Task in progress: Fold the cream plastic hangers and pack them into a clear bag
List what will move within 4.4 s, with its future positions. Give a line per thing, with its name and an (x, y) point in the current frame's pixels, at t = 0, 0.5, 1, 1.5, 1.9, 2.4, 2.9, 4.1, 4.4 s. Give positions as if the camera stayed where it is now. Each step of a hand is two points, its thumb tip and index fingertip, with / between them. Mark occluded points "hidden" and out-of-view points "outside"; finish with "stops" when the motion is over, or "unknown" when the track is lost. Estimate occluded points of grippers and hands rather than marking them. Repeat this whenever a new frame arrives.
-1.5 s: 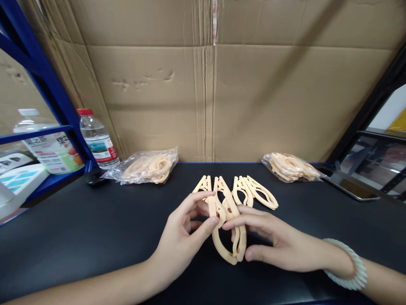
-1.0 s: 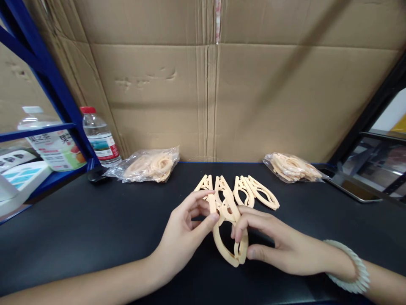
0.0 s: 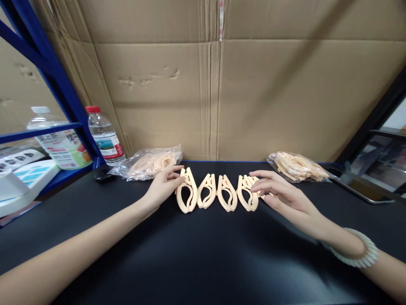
cream folding hanger: (187, 191) (192, 187) (191, 178) stops
cream folding hanger: (207, 191) (207, 191) (209, 178) stops
cream folding hanger: (247, 194) (248, 193) (246, 178) stops
cream folding hanger: (264, 191) (263, 183) (262, 177) (262, 177) (262, 177) (262, 177) (262, 177) (262, 177) (266, 178)
clear plastic bag: (142, 164) (142, 164) (142, 164) (142, 164) (142, 164) (142, 164) (137, 165) (253, 223) (252, 221)
left hand: (187, 175)/(184, 166) (201, 193)/(202, 181) (219, 208)/(220, 184) (213, 210)/(219, 189) (213, 209)/(222, 185) (184, 178)/(188, 160) (162, 169)/(165, 167) (221, 234)/(233, 232) (224, 243)/(239, 236)
right hand: (264, 198)/(252, 195) (255, 211)/(242, 192) (239, 205)/(233, 182) (353, 161)/(350, 158) (333, 173)/(343, 173) (330, 171)/(339, 171) unknown

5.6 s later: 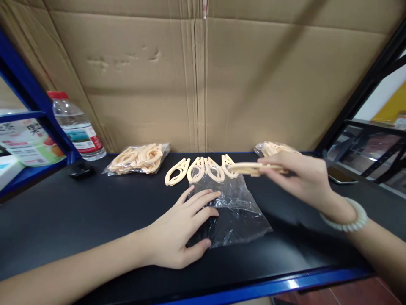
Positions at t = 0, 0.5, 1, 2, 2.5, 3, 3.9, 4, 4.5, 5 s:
cream folding hanger: (228, 165) (228, 165) (228, 165) (228, 165) (228, 165) (229, 165) (239, 170) (241, 171) (244, 170) (240, 170)
cream folding hanger: (254, 169) (236, 233) (228, 203) (234, 191) stops
clear plastic bag: (232, 210) (231, 207) (224, 207) (223, 211) (229, 215) (231, 216) (230, 218) (231, 218) stops
left hand: (202, 239)/(220, 219) (201, 240)/(222, 213) (201, 242)/(227, 205) (207, 251)/(232, 211) (205, 251)/(232, 214) (206, 251)/(233, 215) (205, 255)/(231, 217) (206, 255)/(233, 217) stops
right hand: (264, 167)/(258, 167) (265, 264)/(244, 264) (239, 241)/(225, 229) (238, 219)/(235, 219) (250, 169)/(234, 162) (249, 168)/(233, 163) (250, 170)/(239, 168) (250, 171)/(241, 169) (252, 163)/(245, 167) (253, 171)/(253, 169)

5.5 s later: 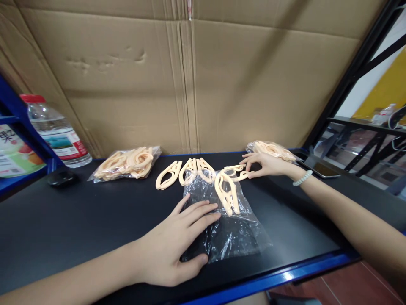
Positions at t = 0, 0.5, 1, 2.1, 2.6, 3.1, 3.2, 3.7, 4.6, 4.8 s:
cream folding hanger: (206, 170) (206, 170) (206, 170) (206, 170) (206, 170) (206, 170) (206, 170) (206, 170) (206, 173) (217, 169)
cream folding hanger: (233, 172) (235, 172) (235, 171) (235, 165) (235, 168) (226, 236) (224, 231) (199, 192) (189, 186) (189, 186)
clear plastic bag: (225, 219) (225, 219) (225, 219) (223, 216) (220, 214) (218, 215) (221, 216) (215, 216) (222, 226) (222, 225)
right hand: (247, 178)/(247, 175) (250, 176)/(248, 176) (250, 174)/(248, 174) (248, 160)/(244, 161) (260, 173)/(255, 168) (238, 276)/(227, 288) (232, 274)/(223, 276) (213, 243)/(206, 229) (206, 167)/(194, 165) (227, 168)/(219, 168)

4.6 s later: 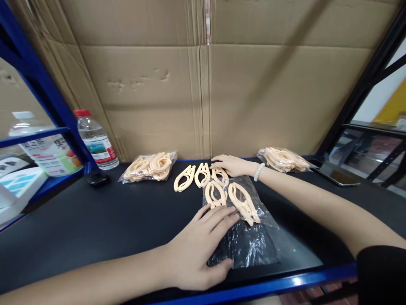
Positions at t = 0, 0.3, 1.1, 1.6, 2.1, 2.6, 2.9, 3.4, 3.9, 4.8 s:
cream folding hanger: (202, 175) (202, 175) (202, 175) (202, 175) (202, 175) (202, 175) (202, 175) (206, 166) (246, 170) (210, 186)
cream folding hanger: (220, 176) (230, 173) (254, 208) (242, 219) (237, 187) (233, 185) stops
clear plastic bag: (241, 224) (240, 222) (230, 204) (232, 204) (228, 208) (234, 213) (234, 213) (231, 213) (235, 212) (224, 206)
left hand: (225, 265)/(240, 219) (224, 263)/(238, 217) (219, 234)/(228, 198) (218, 233)/(228, 192) (219, 241)/(235, 198) (219, 242)/(234, 200) (218, 244)/(233, 202) (215, 247)/(230, 202) (217, 243)/(232, 201) (217, 241)/(230, 195)
right hand: (220, 170)/(209, 169) (240, 172)/(232, 172) (283, 227)/(273, 229) (255, 257)/(253, 261) (244, 215)/(235, 209) (232, 189)/(234, 190) (217, 161)/(207, 162) (219, 164)/(213, 165) (261, 163)/(259, 155) (227, 217)/(223, 218)

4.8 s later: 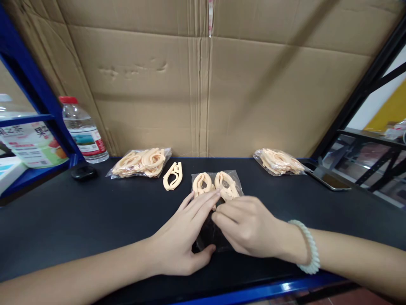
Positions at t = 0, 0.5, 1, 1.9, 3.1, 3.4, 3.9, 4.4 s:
cream folding hanger: (173, 176) (173, 176) (184, 169) (236, 213) (223, 192) (222, 192) (220, 190) (219, 188)
clear plastic bag: (217, 208) (225, 215) (224, 216) (220, 211) (224, 196) (224, 194) (220, 192) (220, 190)
left hand: (207, 244)/(223, 197) (207, 247)/(225, 203) (205, 250)/(223, 204) (208, 245)/(224, 198) (200, 221)/(198, 228) (200, 205)/(200, 195) (197, 202)/(201, 205) (195, 211)/(201, 203)
right hand: (219, 220)/(215, 221) (192, 164)/(176, 166) (195, 166)/(190, 166) (254, 230)/(241, 228) (255, 212)/(260, 214) (248, 194)/(256, 193) (245, 195)/(245, 197) (245, 204)/(238, 195)

